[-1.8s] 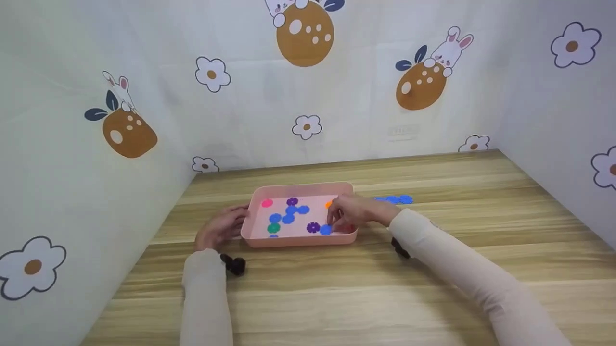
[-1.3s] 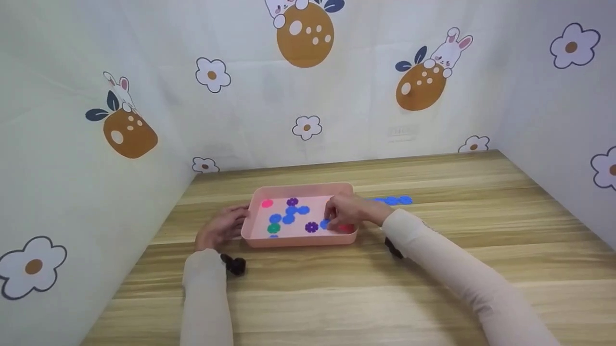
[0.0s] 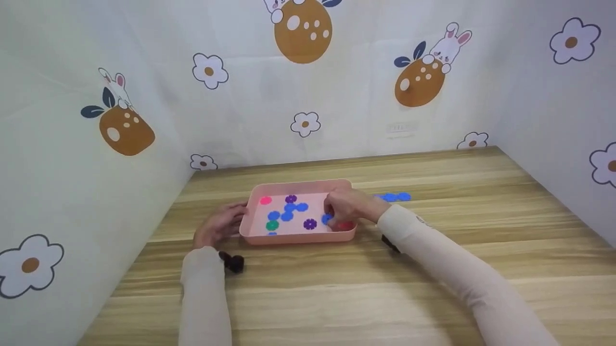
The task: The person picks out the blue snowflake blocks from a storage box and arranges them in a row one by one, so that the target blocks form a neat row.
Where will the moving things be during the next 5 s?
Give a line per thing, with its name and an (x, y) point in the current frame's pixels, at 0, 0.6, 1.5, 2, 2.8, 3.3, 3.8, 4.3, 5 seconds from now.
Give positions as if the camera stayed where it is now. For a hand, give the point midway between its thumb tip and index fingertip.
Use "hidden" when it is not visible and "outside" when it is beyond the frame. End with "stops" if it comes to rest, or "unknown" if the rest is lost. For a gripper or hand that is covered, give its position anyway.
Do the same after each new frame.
blue snowflake block: (327, 219) (341, 202) (417, 193) stops
right hand: (323, 224) (338, 206) (414, 198) (415, 200) (339, 175) (302, 197) (296, 208) (297, 211) (298, 213)

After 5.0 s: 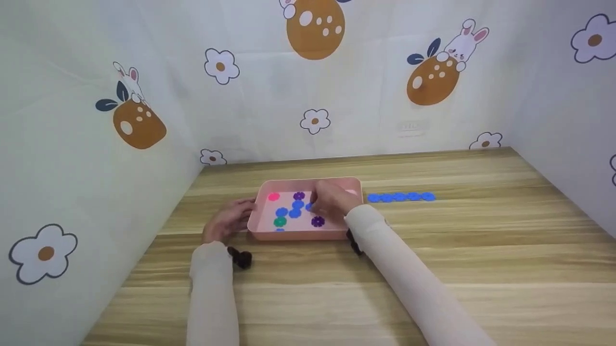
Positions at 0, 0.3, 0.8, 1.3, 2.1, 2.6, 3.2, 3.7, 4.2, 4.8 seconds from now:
blue snowflake block: (310, 207) (310, 208) (310, 208) (312, 201) (346, 186) (383, 180) (431, 190) (444, 195) stops
right hand: (306, 210) (306, 212) (306, 212) (308, 205) (342, 191) (379, 186) (427, 193) (441, 198) (422, 190) (348, 182)

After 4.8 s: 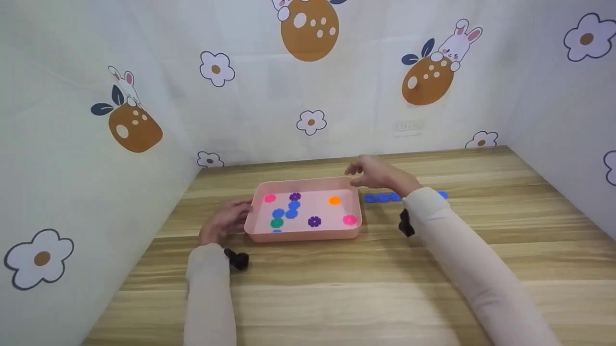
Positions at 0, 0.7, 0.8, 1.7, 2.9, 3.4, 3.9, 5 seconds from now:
blue snowflake block: (292, 214) (292, 214) (292, 214) (291, 214) (292, 216) (301, 204) (340, 186) (443, 191)
right hand: (345, 182) (295, 204) (291, 205) (286, 218) (288, 220) (299, 210) (336, 191) (441, 195)

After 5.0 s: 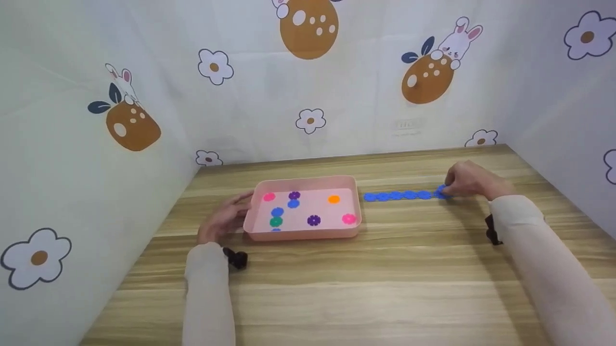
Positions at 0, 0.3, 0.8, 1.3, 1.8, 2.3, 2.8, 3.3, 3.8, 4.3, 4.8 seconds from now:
blue snowflake block: (443, 189) (456, 194) stops
right hand: (440, 193) (454, 198) (445, 191) (378, 164) (315, 178) (294, 198) (287, 206) (288, 210) stops

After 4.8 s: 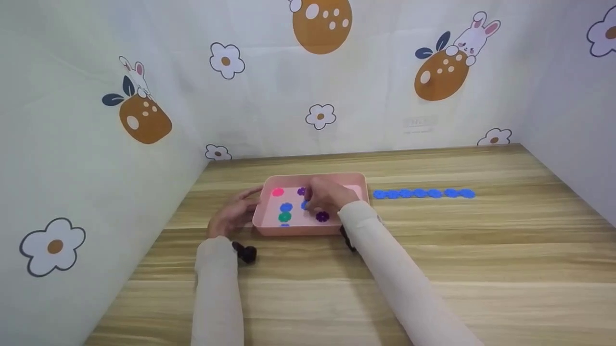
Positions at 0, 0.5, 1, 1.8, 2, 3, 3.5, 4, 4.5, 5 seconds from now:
blue snowflake block: (305, 205) (309, 203) (325, 190) (411, 174) (432, 176) (483, 192) stops
right hand: (301, 209) (304, 209) (321, 195) (408, 180) (428, 182) (482, 196) (472, 187) (396, 159) (331, 165) (294, 189)

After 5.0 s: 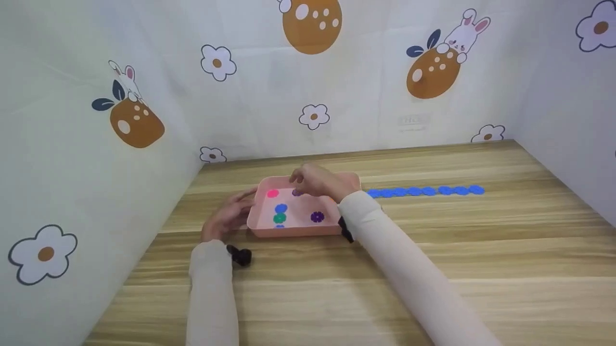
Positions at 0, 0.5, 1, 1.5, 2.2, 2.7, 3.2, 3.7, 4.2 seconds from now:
blue snowflake block: (281, 209) (281, 209) (280, 209) (285, 210) (287, 212) (287, 212) (290, 211) (305, 192) (352, 174)
right hand: (288, 190) (281, 207) (277, 213) (282, 214) (282, 215) (283, 217) (285, 215) (304, 197) (351, 178)

